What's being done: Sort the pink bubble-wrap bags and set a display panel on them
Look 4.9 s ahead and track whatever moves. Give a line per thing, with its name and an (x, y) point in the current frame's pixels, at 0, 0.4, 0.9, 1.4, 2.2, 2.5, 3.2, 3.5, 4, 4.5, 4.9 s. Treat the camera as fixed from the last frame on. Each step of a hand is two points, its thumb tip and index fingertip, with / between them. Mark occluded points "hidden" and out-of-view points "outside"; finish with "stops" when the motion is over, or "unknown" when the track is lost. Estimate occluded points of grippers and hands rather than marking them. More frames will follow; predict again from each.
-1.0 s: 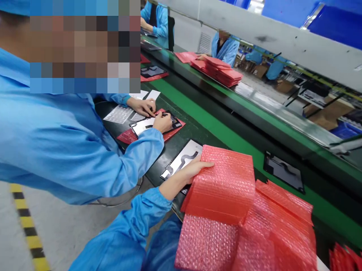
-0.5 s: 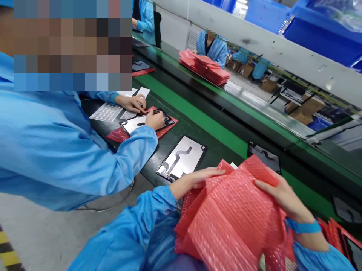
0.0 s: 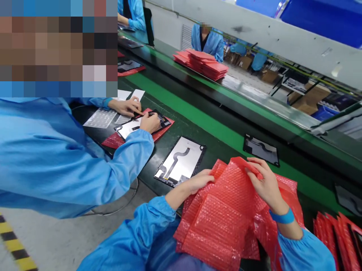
stack of pink bubble-wrap bags: (212, 222) (208, 217) (211, 217) (218, 205) (221, 209) (220, 210) (221, 210) (218, 212) (218, 214) (205, 215) (207, 221)
small bunch of pink bubble-wrap bags: (240, 192) (256, 200) (245, 201) (290, 245) (285, 209) (273, 205) (294, 220) (297, 215) (301, 222) (239, 212) (240, 202)
left hand: (221, 181)/(220, 182) (215, 168)/(215, 170) (212, 169)/(214, 171) (218, 171)/(216, 166) (223, 175)/(218, 173) (220, 177)/(214, 171) (215, 167)/(213, 170) (220, 181)/(213, 172) (219, 180)/(215, 166) (218, 178)/(216, 178) (222, 180)/(221, 178)
right hand: (249, 169)/(244, 167) (284, 174)/(280, 174) (267, 224)/(262, 216) (313, 236)/(301, 218) (247, 173)/(254, 173) (271, 194)/(285, 189) (242, 213)/(241, 196) (264, 206)/(266, 198) (309, 230)/(300, 211) (257, 212)/(248, 195) (213, 221)/(217, 203)

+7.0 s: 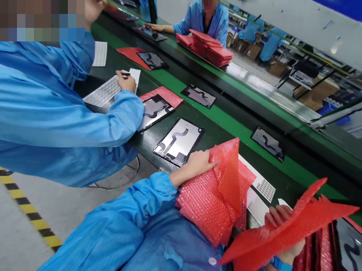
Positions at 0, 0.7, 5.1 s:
stack of pink bubble-wrap bags: (214, 194) (211, 190) (221, 176)
display panel with black ribbon cable: (199, 96) (199, 96) (196, 73)
left hand: (217, 163)/(209, 159) (219, 161)/(225, 150) (203, 68)/(203, 75)

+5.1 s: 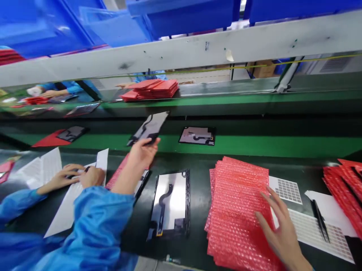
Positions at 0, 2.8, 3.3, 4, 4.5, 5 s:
stack of pink bubble-wrap bags: (239, 215) (237, 206) (242, 212) (244, 207) stops
display panel with black ribbon cable: (149, 129) (241, 202) (245, 208) (249, 201) stops
black tweezers: (320, 220) (321, 207) (298, 179) (296, 183) (301, 179) (285, 186)
right hand: (258, 211)/(259, 194) (313, 207)/(330, 218) (291, 180)/(290, 178) (290, 181)/(288, 184) (295, 176)/(293, 181) (280, 185)/(276, 189)

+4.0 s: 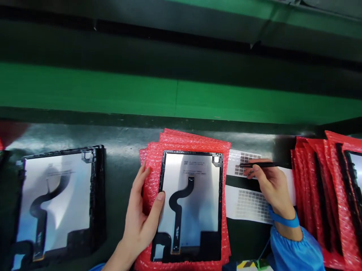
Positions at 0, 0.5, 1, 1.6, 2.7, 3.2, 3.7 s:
black tweezers: (257, 165) (266, 165) (246, 179) (244, 177) (243, 177) (274, 204) (265, 205)
left hand: (160, 193)/(146, 169) (163, 197)/(153, 177) (218, 224)/(218, 198) (214, 223)/(218, 196) (215, 221)/(218, 192) (216, 217)/(218, 188) (217, 217)/(217, 187)
right hand: (252, 166)/(248, 165) (262, 164)/(255, 165) (239, 181)/(232, 180) (237, 181)/(230, 181) (237, 179)/(229, 180) (260, 203)/(254, 199) (252, 206)/(247, 201)

